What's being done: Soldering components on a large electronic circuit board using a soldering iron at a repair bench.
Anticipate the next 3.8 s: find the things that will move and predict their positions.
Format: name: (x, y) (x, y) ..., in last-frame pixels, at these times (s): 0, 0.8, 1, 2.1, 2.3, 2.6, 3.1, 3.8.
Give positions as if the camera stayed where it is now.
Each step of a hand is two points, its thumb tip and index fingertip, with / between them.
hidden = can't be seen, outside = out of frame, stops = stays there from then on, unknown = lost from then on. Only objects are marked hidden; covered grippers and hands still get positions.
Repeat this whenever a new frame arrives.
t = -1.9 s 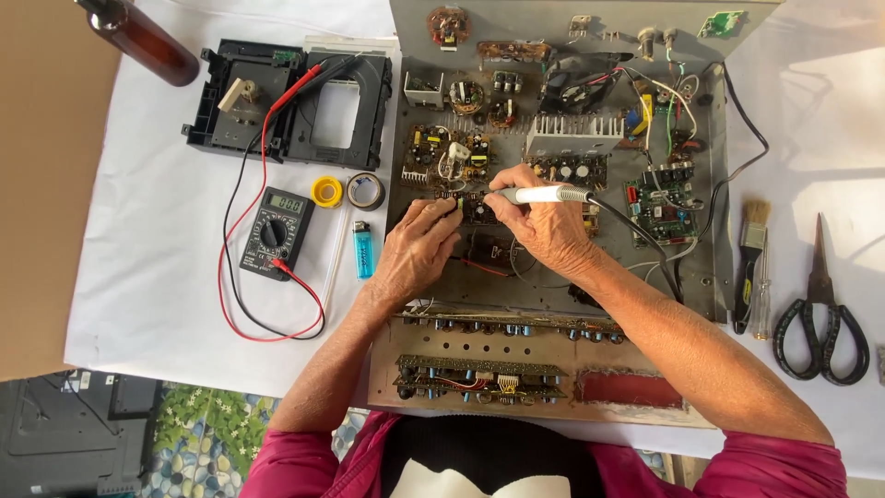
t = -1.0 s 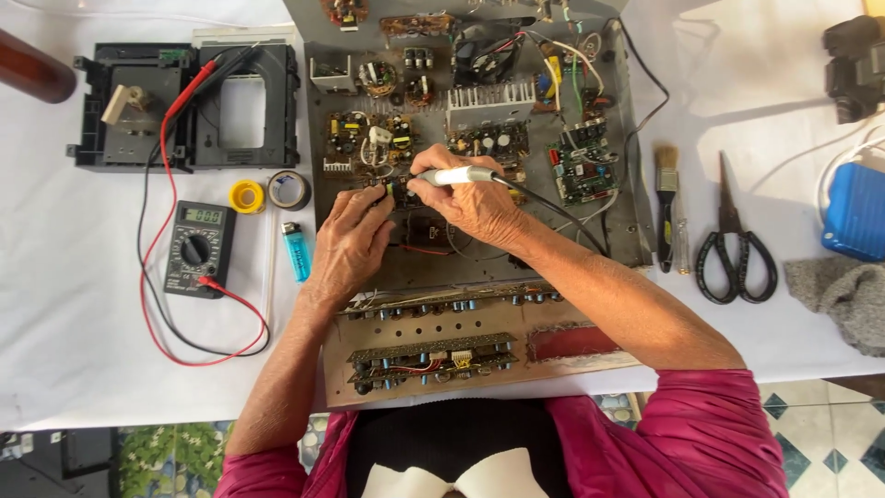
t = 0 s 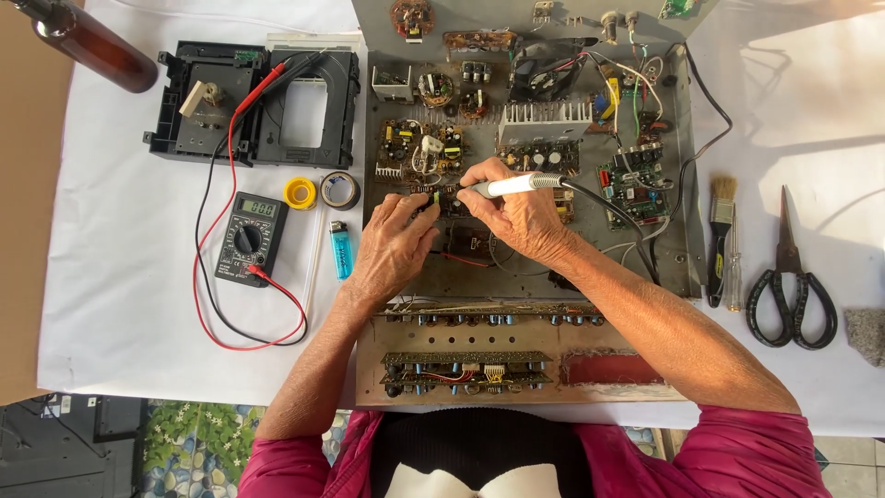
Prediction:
right hand: (465, 191)/(468, 181) (470, 190)/(482, 192) (468, 192)/(479, 194) (471, 194)/(490, 191) stops

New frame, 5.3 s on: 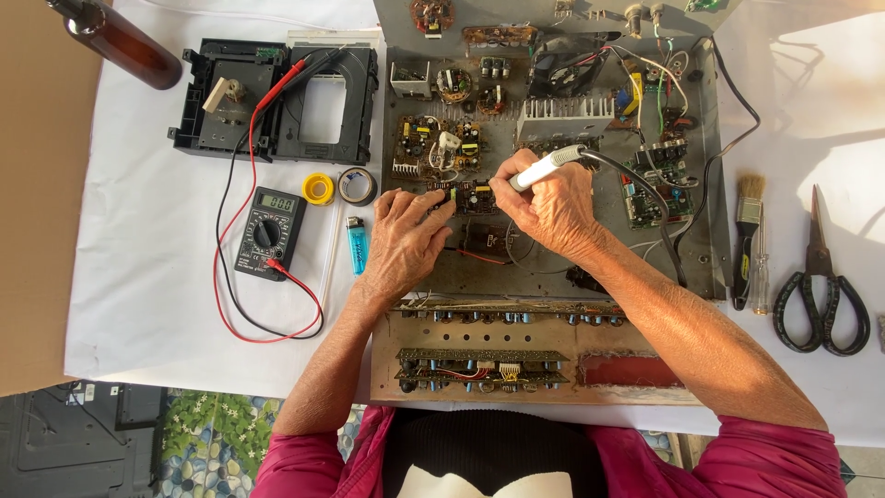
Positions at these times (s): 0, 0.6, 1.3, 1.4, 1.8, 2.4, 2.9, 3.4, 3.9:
white-handled soldering iron: (528, 177) (533, 175) (533, 174) (532, 175) (531, 177) (528, 176) (528, 177) (559, 147) (555, 148)
right hand: (492, 184)/(508, 184) (492, 179)/(507, 181) (489, 175)/(506, 179) (489, 178)/(507, 180) (489, 180)/(508, 183) (493, 186)/(511, 186) (492, 190)/(509, 189) (525, 158)/(541, 164) (524, 161)/(540, 167)

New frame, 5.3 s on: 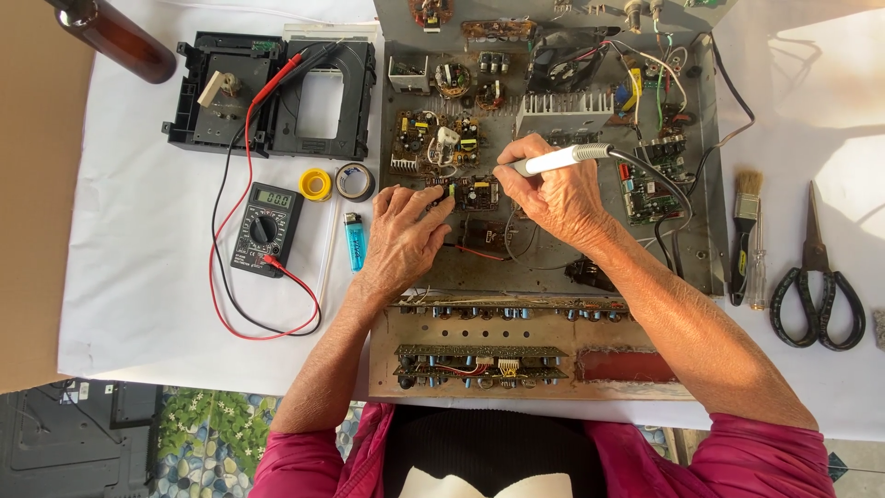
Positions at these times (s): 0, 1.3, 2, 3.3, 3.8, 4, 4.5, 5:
white-handled soldering iron: (536, 165) (528, 168) (542, 145) (506, 154) (511, 160) (512, 161) (533, 138) (505, 169)
right hand: (495, 168)/(505, 161) (489, 173)/(494, 163) (499, 154)/(508, 151) (477, 169)/(487, 154) (482, 170)/(492, 160) (481, 166)/(493, 160) (500, 150)/(511, 148) (481, 188)/(498, 186)

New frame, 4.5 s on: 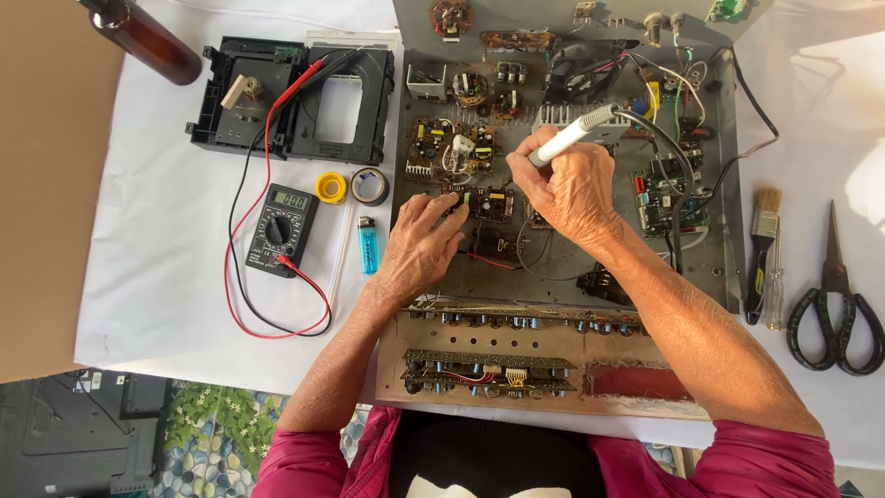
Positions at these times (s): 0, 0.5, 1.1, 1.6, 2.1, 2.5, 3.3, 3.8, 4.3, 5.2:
white-handled soldering iron: (549, 149) (519, 179) (516, 167) (519, 169) (493, 225) (490, 217) (520, 171) (514, 179) (520, 173) (531, 165)
right hand: (515, 160)/(526, 159) (495, 197)/(512, 196) (496, 188)/(504, 185) (496, 192)/(506, 186) (478, 223)/(496, 204) (473, 216)/(491, 197) (488, 189)/(500, 188) (487, 198)/(497, 195) (483, 192)/(490, 190) (487, 179)/(500, 185)

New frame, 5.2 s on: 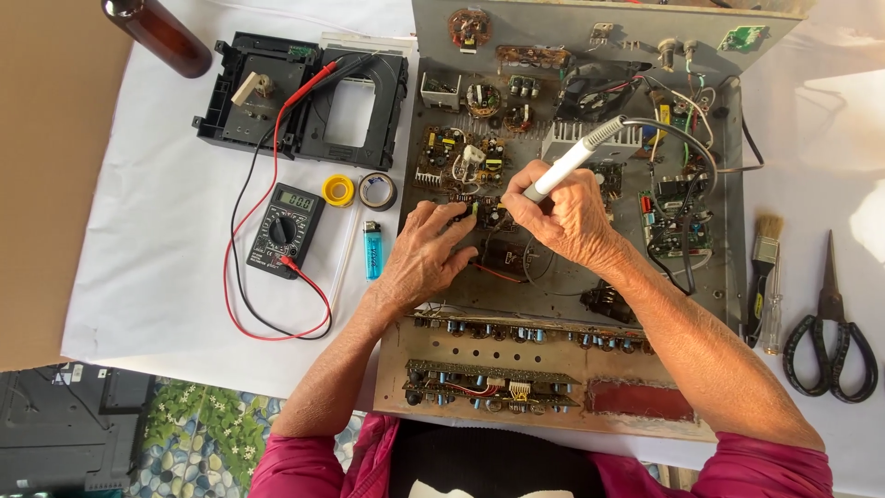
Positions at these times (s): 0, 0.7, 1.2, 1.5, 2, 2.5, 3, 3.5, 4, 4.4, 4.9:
white-handled soldering iron: (546, 183) (588, 161) (599, 165) (593, 170) (521, 225) (511, 232) (511, 227) (512, 225) (571, 179) (571, 175) (564, 174)
short thin red wire: (498, 274) (502, 276) (501, 249) (491, 241) (473, 234) hidden hidden hidden (490, 231) (492, 232) (501, 234)
left hand: (473, 248)/(475, 220) (481, 273)/(478, 264) (475, 245)/(474, 243) (471, 240)/(466, 238) (464, 234)/(463, 235) (463, 230)/(462, 231) (462, 229)/(463, 231) (463, 229)/(462, 231) (468, 232)/(465, 235) (472, 228)/(467, 234) (480, 226)/(481, 231)
right hand: (502, 194)/(514, 200) (531, 173)/(531, 183) (547, 170)/(539, 176) (542, 174)/(538, 180) (480, 239)/(478, 228) (473, 251)/(472, 238) (474, 246)/(472, 234) (474, 245)/(473, 231) (524, 185)/(535, 193) stops

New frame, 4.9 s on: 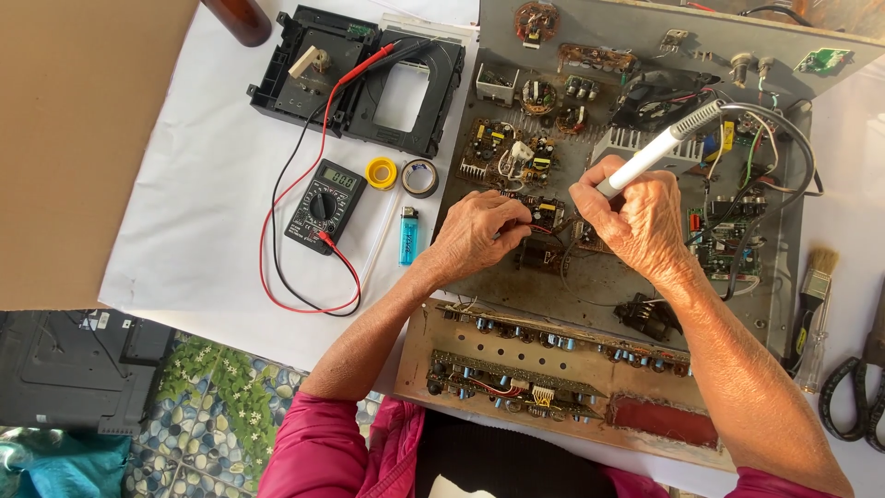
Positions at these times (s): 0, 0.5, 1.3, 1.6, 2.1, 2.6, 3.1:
white-handled soldering iron: (621, 177) (613, 179) (676, 160) (752, 162) outside outside outside
left hand: (524, 221)/(524, 226) (542, 225)/(538, 223) (554, 233)/(533, 242) (545, 234)/(540, 246) (550, 235)/(546, 243) (551, 222)/(553, 239) (569, 230)/(556, 241)
right hand: (578, 182)/(591, 195) (572, 189)/(589, 198) (623, 158)/(627, 176) (678, 163)/(665, 166) outside/(859, 368) outside outside

